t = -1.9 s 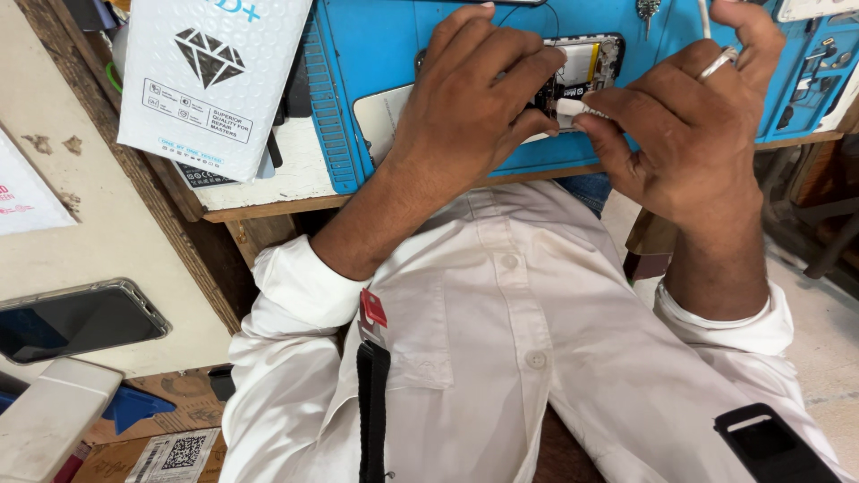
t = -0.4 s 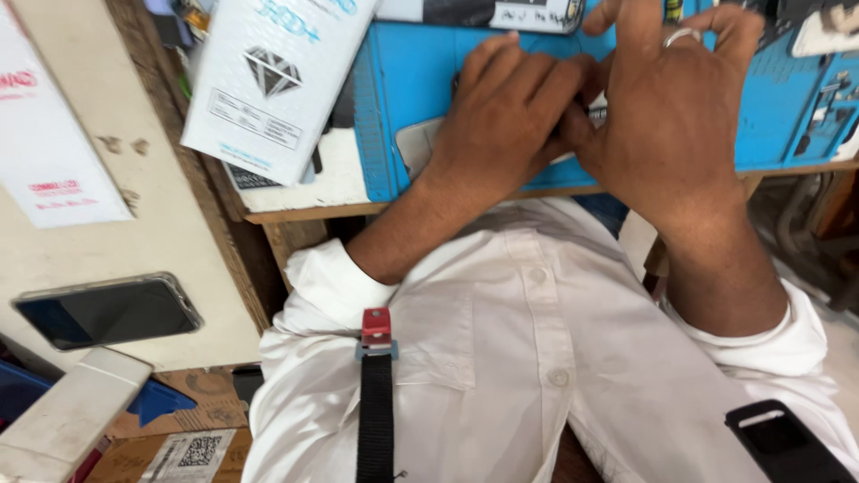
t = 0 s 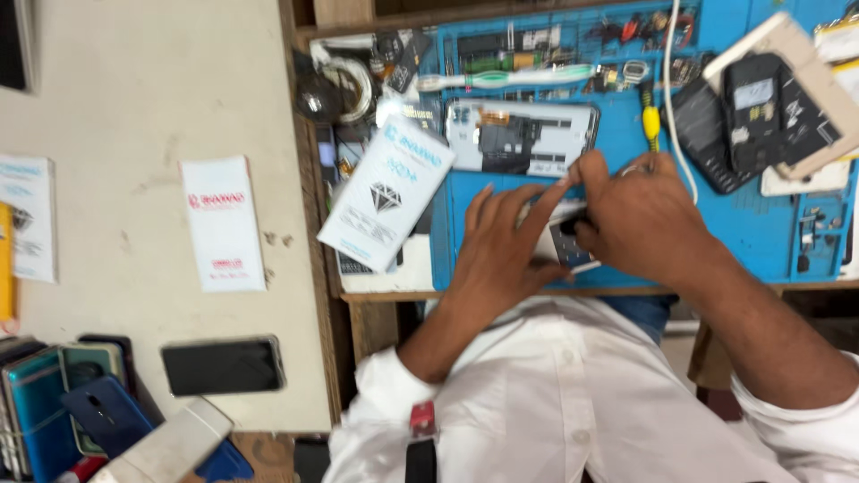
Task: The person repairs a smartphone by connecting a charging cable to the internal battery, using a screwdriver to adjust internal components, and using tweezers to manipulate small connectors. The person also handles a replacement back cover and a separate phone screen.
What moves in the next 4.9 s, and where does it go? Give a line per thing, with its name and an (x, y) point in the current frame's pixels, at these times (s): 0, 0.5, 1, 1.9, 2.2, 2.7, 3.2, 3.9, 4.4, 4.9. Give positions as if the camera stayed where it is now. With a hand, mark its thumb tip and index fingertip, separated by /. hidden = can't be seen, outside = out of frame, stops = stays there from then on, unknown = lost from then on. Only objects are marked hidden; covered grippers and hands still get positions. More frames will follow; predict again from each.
phone screen panel with black front and silver back: (553, 241) (543, 247) (544, 246) (547, 239) (573, 225) (596, 214) (596, 214) (617, 216) (604, 210) (599, 217)
left hand: (564, 279)/(558, 189) (527, 298)/(496, 225) (524, 296)/(497, 230) (565, 302)/(552, 203) (580, 294)/(584, 185) (592, 285)/(579, 185) (586, 284)/(568, 194) (611, 295)/(592, 197) (593, 288)/(577, 192) (594, 293)/(588, 193)
right hand: (587, 227)/(586, 178) (592, 219)/(576, 172) (595, 226)/(575, 172) (585, 219)/(581, 177) (587, 221)/(565, 194) (594, 226)/(564, 189) (600, 217)/(574, 192) (604, 235)/(573, 203) (607, 221)/(574, 202) (601, 229)/(593, 214)

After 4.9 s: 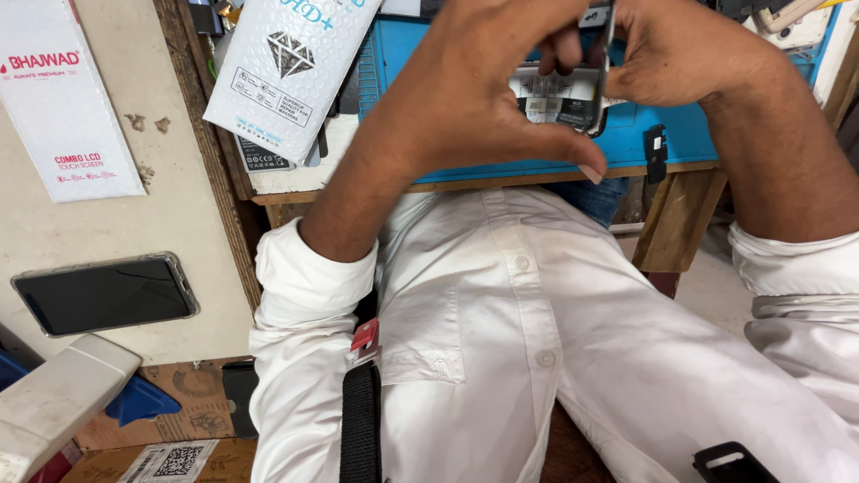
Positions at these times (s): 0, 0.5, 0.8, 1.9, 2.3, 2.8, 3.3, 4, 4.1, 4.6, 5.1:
phone screen panel with black front and silver back: (591, 70) (618, 144) (649, 167) (626, 199) (620, 197) (605, 179) (600, 165) (586, 155) (584, 157) (581, 153) (590, 151)
left hand: (584, 173)/(592, 19) (625, 217)/(701, 73) (624, 239)/(678, 100) (485, 146)/(483, 108) (481, 144)/(482, 106) (480, 165)/(479, 103) (471, 153)/(469, 111) (464, 134)/(469, 104) (464, 133)/(469, 105) (467, 123)/(472, 104) (459, 115)/(465, 97)
right hand: (584, 94)/(576, 73) (587, 104)/(581, 85) (595, 109)/(577, 79) (606, 127)/(583, 119) (604, 123)/(575, 117) (597, 115)/(566, 107) (581, 117)/(561, 104) (595, 118)/(554, 104) (594, 116)/(554, 103) (587, 118)/(552, 104) (592, 129)/(557, 101)

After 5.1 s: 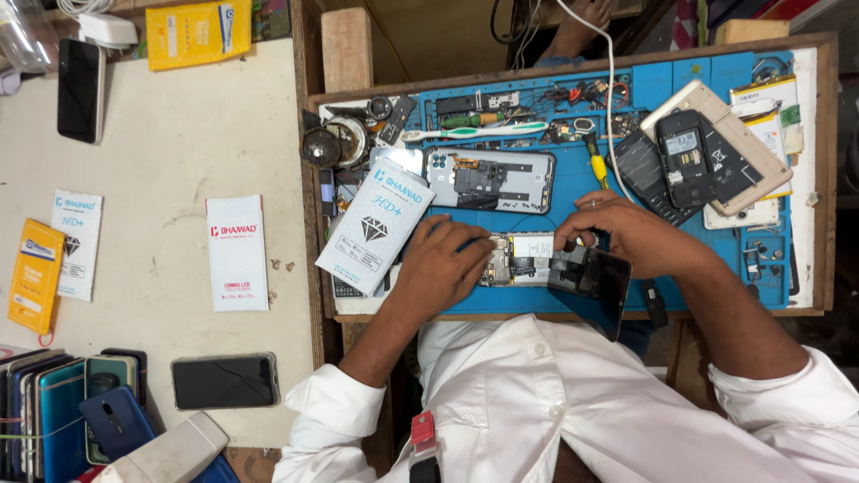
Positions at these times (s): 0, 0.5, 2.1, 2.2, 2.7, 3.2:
phone screen panel with black front and silver back: (591, 288) (604, 287) (581, 232) (578, 228) (584, 219) (591, 219)
left hand: (486, 258)/(490, 247) (485, 257)/(491, 243) (498, 264)/(511, 249) stops
right hand: (592, 272)/(559, 252) (588, 264)/(562, 242) (597, 238)/(551, 210) (582, 233)/(547, 210) (578, 239)/(553, 206) (573, 227)/(554, 211)

